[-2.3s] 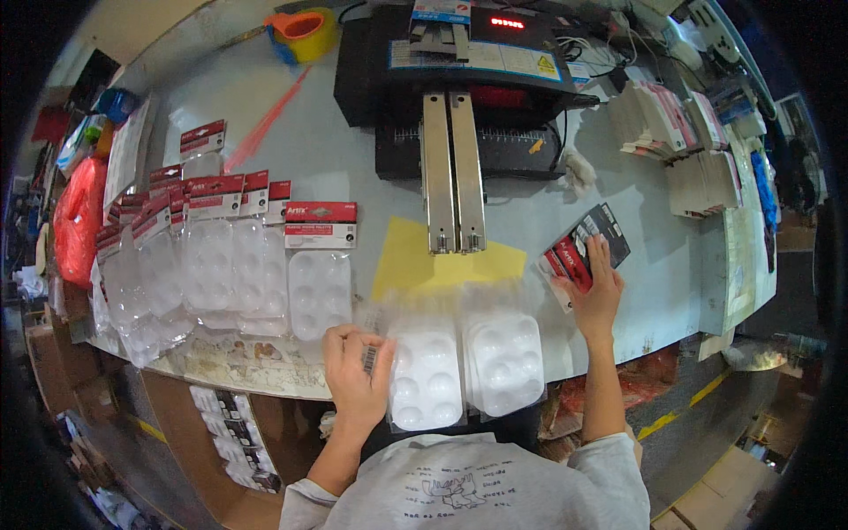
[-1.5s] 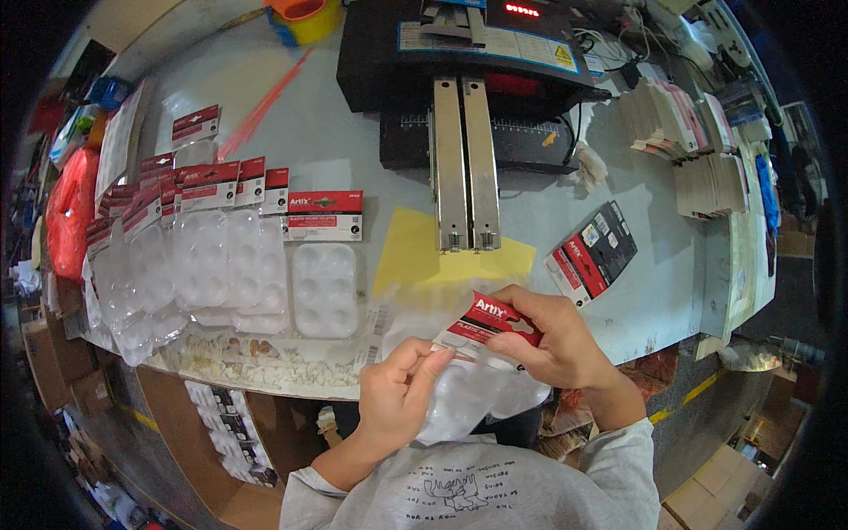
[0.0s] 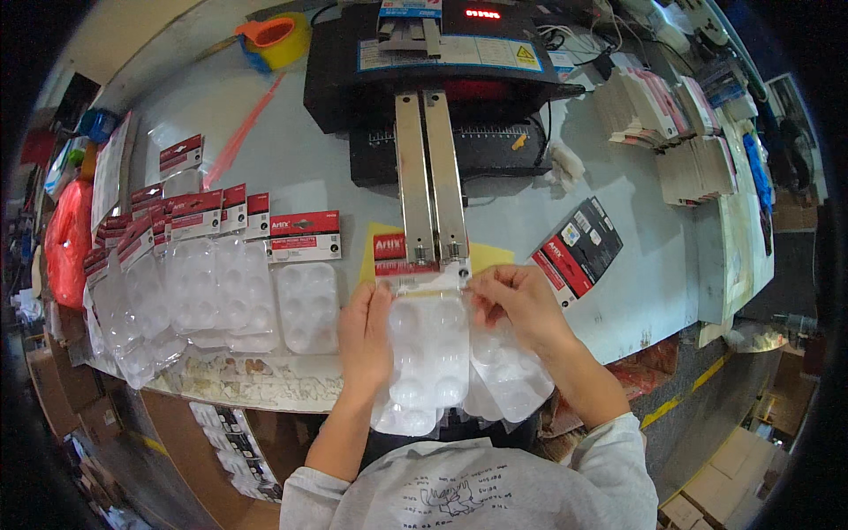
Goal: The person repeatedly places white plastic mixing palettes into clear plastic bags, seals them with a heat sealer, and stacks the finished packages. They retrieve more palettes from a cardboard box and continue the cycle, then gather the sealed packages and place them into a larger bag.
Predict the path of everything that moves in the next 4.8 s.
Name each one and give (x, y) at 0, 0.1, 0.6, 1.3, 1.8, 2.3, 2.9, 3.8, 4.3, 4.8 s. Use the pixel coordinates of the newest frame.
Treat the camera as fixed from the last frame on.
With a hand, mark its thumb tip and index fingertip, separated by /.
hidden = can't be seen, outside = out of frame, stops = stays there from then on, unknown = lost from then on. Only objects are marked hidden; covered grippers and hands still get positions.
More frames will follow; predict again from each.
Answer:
white palette in clear bag: (428, 347) (429, 333) (433, 331) (302, 310) (302, 310) (302, 310) (302, 310) (302, 310) hidden hidden
red Artix header card: (419, 258) (418, 240) (422, 243) (287, 239) stops
white palette in clear bag: (408, 417) (408, 417) (408, 417) (411, 385) (479, 378) (440, 405) (428, 393) (427, 341) (279, 326) (279, 326)
red Artix header card: hidden hidden hidden (573, 248) (595, 278) (458, 344) (429, 315) (416, 247) (277, 259) (277, 259)
white palette in clear bag: hidden hidden hidden hidden hidden hidden hidden (407, 415) (403, 381) (451, 406)
red Artix header card: hidden hidden hidden hidden hidden hidden hidden hidden (572, 254) (480, 335)
left hand: (380, 287)/(388, 304) (379, 270)/(389, 287) (382, 266)/(392, 287) (388, 346)/(358, 337) (436, 355)/(430, 354) (434, 362)/(432, 364) (385, 344)/(395, 345) (368, 274)/(372, 280) (455, 348)/(438, 335) (438, 365)/(438, 367)
right hand: (474, 281)/(470, 294) (474, 263)/(468, 275) (470, 258)/(465, 268) (540, 272)/(579, 229) (579, 298)/(590, 244) (458, 356)/(464, 319) (484, 325)/(482, 314) (494, 259)/(492, 259) (550, 280)/(577, 233) (469, 354)/(473, 318)

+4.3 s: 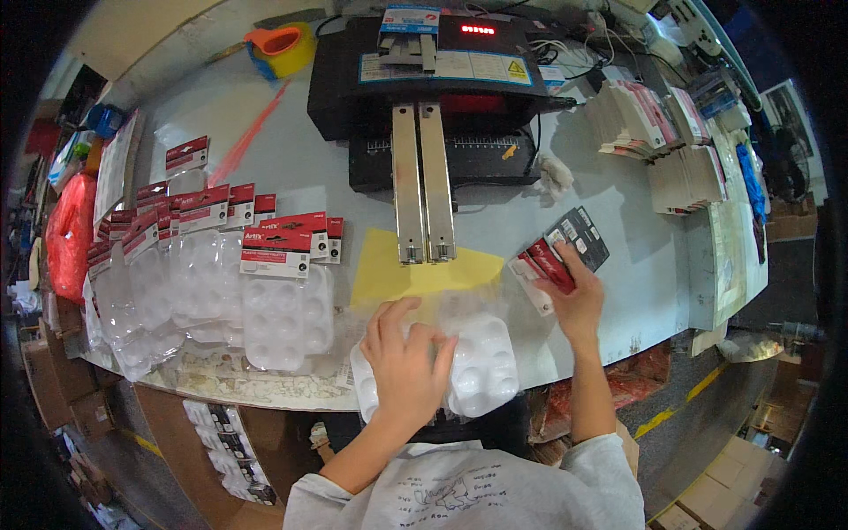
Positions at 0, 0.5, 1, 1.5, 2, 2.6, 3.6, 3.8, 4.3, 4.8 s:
white palette in clear bag: (395, 378) (441, 400) (434, 401) (427, 398) (421, 408) (421, 408) (264, 323) stops
red Artix header card: (559, 258) (457, 329) (448, 327) (442, 315) (416, 316) (418, 314) (247, 248) stops
white palette in clear bag: hidden hidden hidden hidden hidden hidden (393, 381) (396, 380) (394, 391) (436, 401)
red Artix header card: hidden hidden hidden hidden hidden hidden (558, 256) (559, 255) (578, 273) (470, 327)
left hand: (446, 347)/(430, 334) (429, 362)/(429, 364) (432, 358)/(431, 358) (398, 341)/(406, 352) (367, 341)/(387, 354) (371, 337)/(384, 346) (317, 336)/(301, 330) (352, 346)/(344, 343) (369, 359)/(368, 361) (424, 358)/(430, 354)
right hand: (539, 285)/(566, 240) (458, 349)/(462, 316) (460, 333)/(460, 320) (478, 309)/(474, 299) (473, 343)/(468, 355) (472, 339)/(468, 351) (525, 291)/(570, 244) (527, 290)/(579, 236) (543, 290)/(574, 252) (469, 323)/(465, 304)

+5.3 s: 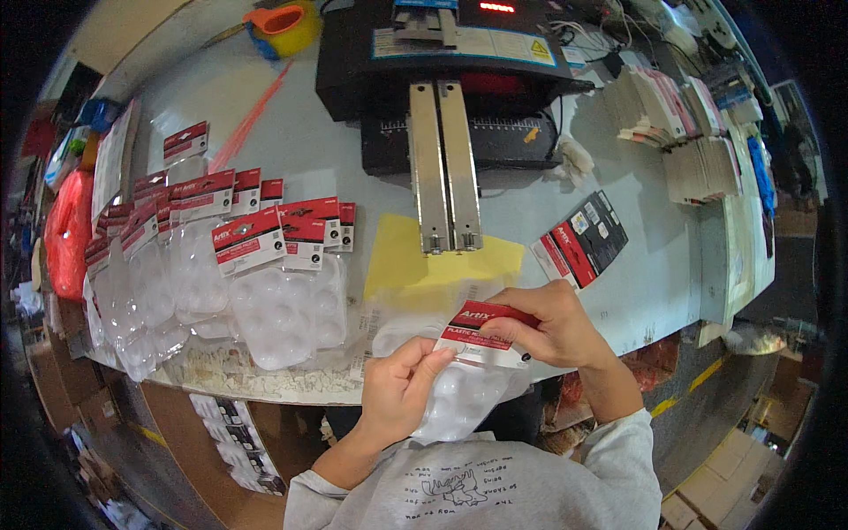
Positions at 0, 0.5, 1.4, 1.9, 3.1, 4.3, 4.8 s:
white palette in clear bag: (457, 397) (442, 378) (264, 330) (230, 322) (230, 322) (230, 322) hidden
red Artix header card: (488, 334) (447, 297) (235, 245) (225, 245) stops
white palette in clear bag: hidden hidden (410, 382) (408, 381) (458, 387) (375, 342) (240, 338)
red Artix header card: hidden hidden (579, 239) (578, 241) (473, 324) (360, 250) (202, 273)
left hand: (444, 351)/(444, 354) (399, 327)/(406, 331) (222, 292)/(214, 282) (367, 350)/(357, 354) (427, 345)/(428, 348) (319, 279)/(316, 284) (376, 327)/(362, 327)
right hand: (485, 331)/(483, 311) (501, 329)/(495, 341) (541, 266)/(590, 215) (559, 259)/(597, 217) (480, 320)/(478, 293) (537, 239)/(570, 209) (544, 261)/(596, 210)

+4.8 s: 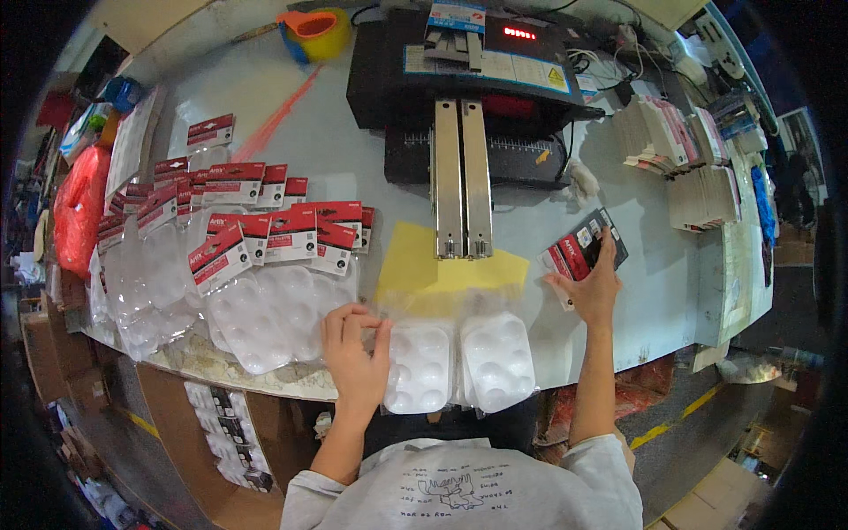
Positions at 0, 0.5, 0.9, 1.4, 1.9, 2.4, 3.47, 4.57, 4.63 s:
white palette in clear bag: (419, 368) (443, 386) (459, 397) (460, 391) (438, 382) (447, 326) (295, 311) stops
red Artix header card: (583, 254) (560, 307) (487, 334) (483, 335) (442, 307) (442, 242) (295, 238) stops
white palette in clear bag: hidden hidden hidden hidden hidden (423, 388) (464, 372) (447, 381) (446, 383)
red Artix header card: hidden hidden hidden hidden hidden hidden (562, 288) (458, 307) (458, 309)
left hand: (383, 328)/(370, 327) (435, 352)/(439, 348) (454, 356)/(451, 357) (441, 348)/(442, 351) (398, 331)/(404, 339) (403, 261)/(408, 277) (438, 341)/(431, 342) (407, 331)/(413, 336) (407, 327)/(412, 333)
right hand: (547, 278)/(599, 232) (538, 328)/(548, 283) (477, 361)/(485, 328) (482, 329)/(484, 308) (496, 337)/(490, 341) (494, 263)/(486, 274) (551, 289)/(558, 264) (503, 341)/(496, 350) (500, 338)/(494, 349)

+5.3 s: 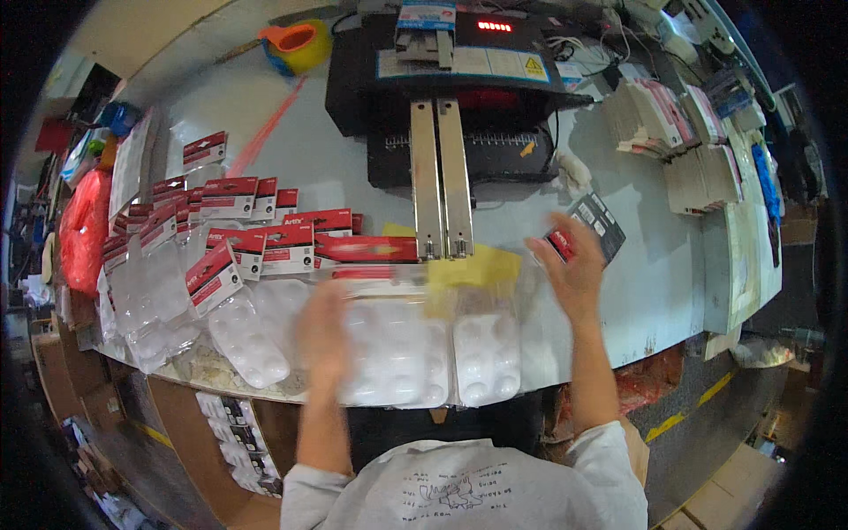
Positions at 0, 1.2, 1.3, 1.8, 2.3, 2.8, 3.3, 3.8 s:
white palette in clear bag: (382, 350) hidden hidden (318, 240) stops
red Artix header card: (368, 265) (362, 200) stops
white palette in clear bag: hidden (418, 372) (407, 364) (344, 315) (438, 395) (439, 388) (440, 380) (443, 326)
red Artix header card: (583, 238) (533, 301) (546, 305) (558, 322) (465, 337) (455, 313) (434, 302) (430, 241)
left hand: (313, 291)/(316, 283) (397, 333)/(392, 329) (388, 329)/(382, 325) (340, 263)/(333, 265) (427, 355)/(431, 353) (406, 337)/(411, 338) (391, 323)/(402, 327) (395, 266)/(404, 275)
right hand: (530, 245)/(558, 222) (535, 312)/(545, 271) (551, 315)/(561, 270) (566, 334)/(574, 280) (456, 346)/(468, 322) (487, 319)/(497, 298) (487, 322)/(484, 337) (482, 260)/(477, 271)

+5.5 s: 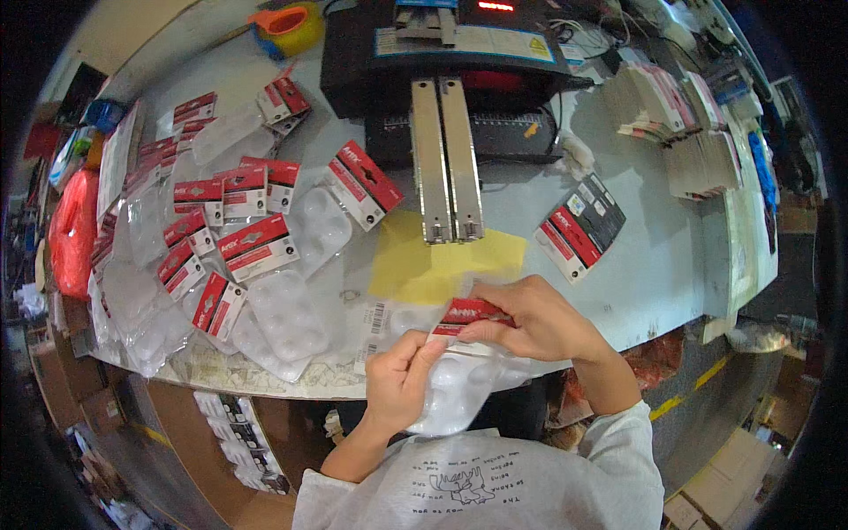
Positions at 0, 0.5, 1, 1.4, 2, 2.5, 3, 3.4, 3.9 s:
white palette in clear bag: (450, 391) (442, 374) (448, 308) (391, 326) (315, 324) stops
red Artix header card: (474, 321) (438, 295) (434, 223) (378, 242) (296, 255) stops
white palette in clear bag: hidden hidden (434, 368) (434, 368) (439, 357) (453, 375) (461, 376) (456, 356) (444, 302)
red Artix header card: hidden hidden hidden (585, 216) (575, 226) (484, 308) (482, 317) (454, 286) (431, 226)
left hand: (435, 340)/(434, 348) (393, 315)/(403, 327) (393, 251)/(403, 267) (338, 263)/(341, 264) (470, 306)/(450, 307) (444, 333)/(448, 338) (445, 334)/(443, 342) (409, 313)/(415, 321) (393, 255)/(400, 267)
right hand: (470, 329)/(476, 307) (490, 310)/(488, 320) (491, 242)/(487, 253) (535, 226)/(550, 212) (558, 244)/(585, 210) (479, 307)/(482, 293) (481, 321)/(485, 301) (498, 314)/(495, 321) (487, 253)/(476, 264)

